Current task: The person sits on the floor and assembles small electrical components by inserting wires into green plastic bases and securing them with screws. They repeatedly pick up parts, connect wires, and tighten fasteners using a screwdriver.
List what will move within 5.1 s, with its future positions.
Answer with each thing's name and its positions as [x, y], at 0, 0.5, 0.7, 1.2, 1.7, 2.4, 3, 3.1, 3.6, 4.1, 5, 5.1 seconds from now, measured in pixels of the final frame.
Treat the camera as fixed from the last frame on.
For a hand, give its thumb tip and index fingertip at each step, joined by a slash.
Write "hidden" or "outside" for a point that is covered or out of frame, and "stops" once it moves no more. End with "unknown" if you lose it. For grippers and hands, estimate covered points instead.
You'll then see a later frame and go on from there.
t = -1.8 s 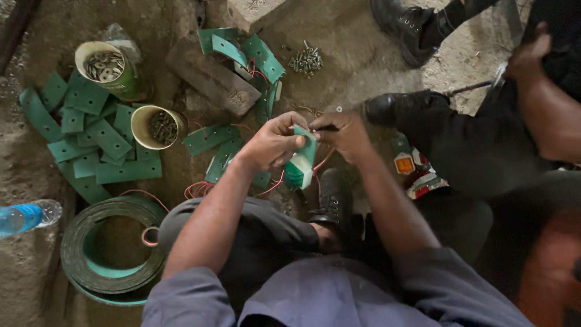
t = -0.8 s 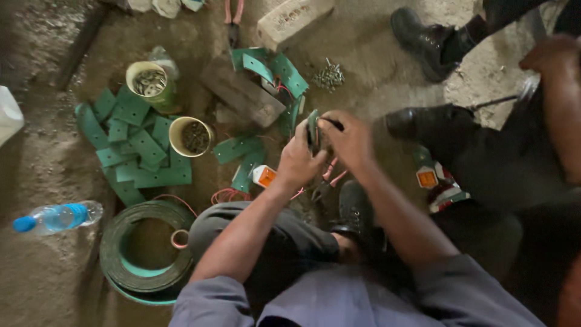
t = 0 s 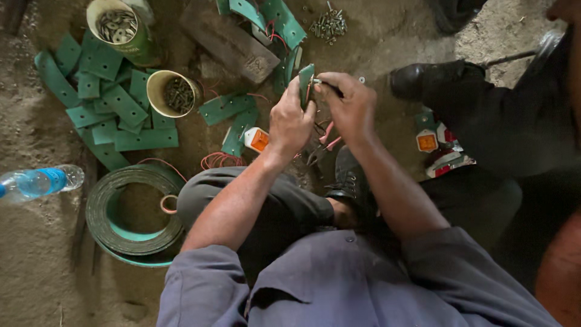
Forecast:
green lamp on green mounting strip: [306, 85] [307, 84] [308, 85] [313, 88] [313, 84] [347, 96] [416, 153] [438, 143] stops
left hand: [312, 100]/[300, 71] [312, 100]/[302, 73] [312, 99]/[304, 74] [316, 101]/[309, 77] [310, 106]/[307, 78] [318, 120]/[318, 90] [317, 130]/[310, 99] [309, 121]/[304, 94] [260, 86]/[248, 60] [156, 52]/[151, 52] [117, 49]/[112, 46] [109, 38]/[106, 33]
right hand: [318, 86]/[322, 76] [318, 85]/[323, 76] [320, 88]/[323, 79] [327, 72]/[331, 96] [307, 106]/[318, 91] [319, 112]/[330, 97] [416, 151]/[427, 149] [438, 156]/[451, 155] [443, 163]/[454, 162] [386, 174]/[390, 167] [349, 173]/[338, 150] [341, 169]/[329, 145]

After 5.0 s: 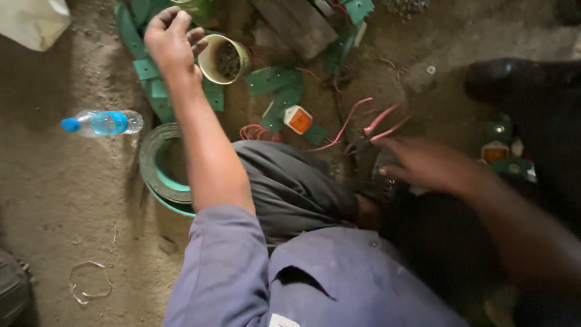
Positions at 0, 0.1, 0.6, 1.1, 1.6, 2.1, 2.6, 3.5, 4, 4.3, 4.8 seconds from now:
small metal washers: hidden hidden hidden hidden outside outside [285, 16] hidden hidden [344, 36] [357, 47]
small metal screw: hidden hidden hidden hidden hidden hidden hidden hidden [433, 6] [353, 44] [360, 50]
left hand: [180, 8]/[177, 5] outside outside outside outside outside [261, 7]/outside [303, 20]/[302, 16] [314, 27]/[314, 24] [341, 36]/[341, 32] [356, 50]/[357, 39]
right hand: [387, 173]/[382, 145] [379, 167]/[373, 139] [374, 157]/[367, 129] [373, 154]/[373, 129] [378, 148]/[373, 129] [380, 131]/[373, 117] [389, 121]/[391, 105] [435, 4]/outside [431, 2]/outside [360, 55]/[361, 44] [361, 56]/[363, 49]

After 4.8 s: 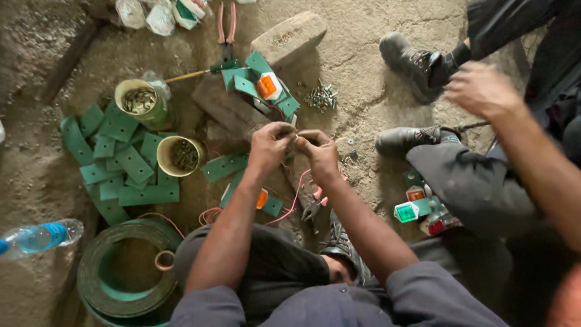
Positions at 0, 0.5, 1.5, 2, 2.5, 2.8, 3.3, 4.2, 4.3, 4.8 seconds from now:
green lamp on green mounting strip: [287, 130] [287, 130] [295, 145] [292, 152] [282, 145] [286, 155] [282, 163] [282, 166] [280, 166] [296, 173]
left hand: [294, 135]/[293, 128] [279, 122]/[277, 118] [296, 138]/[295, 131] [297, 128]/[297, 123] [281, 129]/[283, 116] [289, 142]/[289, 131] [284, 149]/[287, 140] [282, 152]/[282, 143] [277, 153]/[282, 132] [305, 159]/[308, 154]
right hand: [298, 139]/[299, 134] [310, 132]/[301, 124] [300, 141]/[304, 137] [309, 136]/[301, 139] [341, 126]/[343, 118] [315, 131]/[313, 125] [301, 149]/[297, 138] [300, 155]/[295, 145] [301, 158]/[295, 148] [298, 157]/[287, 158]

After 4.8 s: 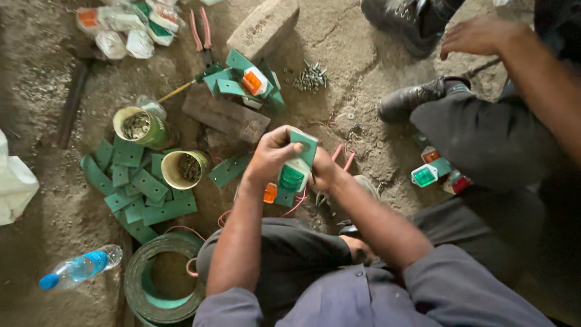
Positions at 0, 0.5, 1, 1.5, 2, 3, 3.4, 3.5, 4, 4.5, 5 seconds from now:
green lamp on green mounting strip: [297, 162] [294, 159] [298, 160] [290, 151] [284, 143] [295, 152] [293, 154] [294, 153] [303, 140] [299, 118] [296, 124]
left hand: [301, 146]/[304, 140] [300, 148]/[300, 137] [304, 148]/[299, 135] [295, 136]/[293, 128] [284, 127]/[285, 118] [296, 133]/[301, 115] [293, 133]/[298, 106] [297, 132]/[299, 108] [300, 115]/[300, 111] [307, 131]/[299, 109] [305, 127]/[297, 118]
right hand: [297, 145]/[286, 149] [310, 133]/[308, 128] [315, 146]/[312, 137] [317, 97]/[318, 93] [316, 91]/[317, 92] [312, 127]/[306, 122] [310, 131]/[304, 124] [309, 130]/[303, 124] [311, 120]/[308, 118] [303, 109]/[303, 109] [302, 117]/[301, 111]

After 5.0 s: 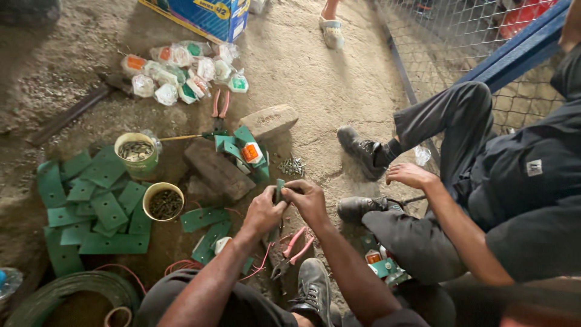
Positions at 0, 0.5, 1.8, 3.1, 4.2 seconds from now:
left hand: [286, 199]/[279, 192] [281, 196]/[274, 193] [280, 205]/[277, 191] [278, 206]/[273, 190] [272, 202]/[268, 187]

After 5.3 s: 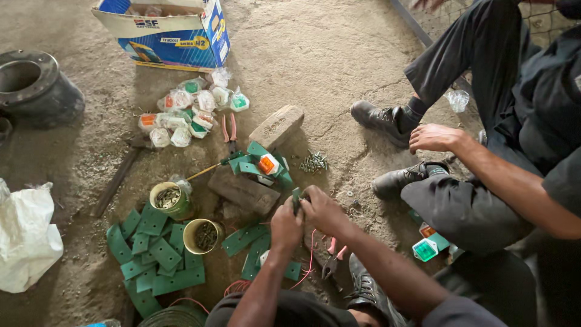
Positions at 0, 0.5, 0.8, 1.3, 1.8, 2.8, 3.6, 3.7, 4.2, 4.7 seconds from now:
green lamp on green mounting strip: [296, 201] [295, 202] [298, 205] [298, 204] [303, 204] [396, 243] [421, 231] stops
left hand: [302, 206]/[296, 196] [301, 207]/[295, 197] [303, 209]/[297, 201] [301, 212]/[294, 199] [303, 218]/[297, 200] [298, 218]/[295, 214] [215, 206]/[205, 200] [168, 213]/[164, 215] [151, 216]/[150, 216] [174, 183]/[172, 178]
right hand: [305, 199]/[307, 198] [303, 199]/[306, 197] [303, 188]/[308, 198] [302, 193]/[309, 195] [300, 216]/[314, 202] [396, 257]/[395, 234] [382, 251]/[375, 229] [368, 259]/[358, 237] [355, 263]/[345, 248] [374, 286]/[361, 276]

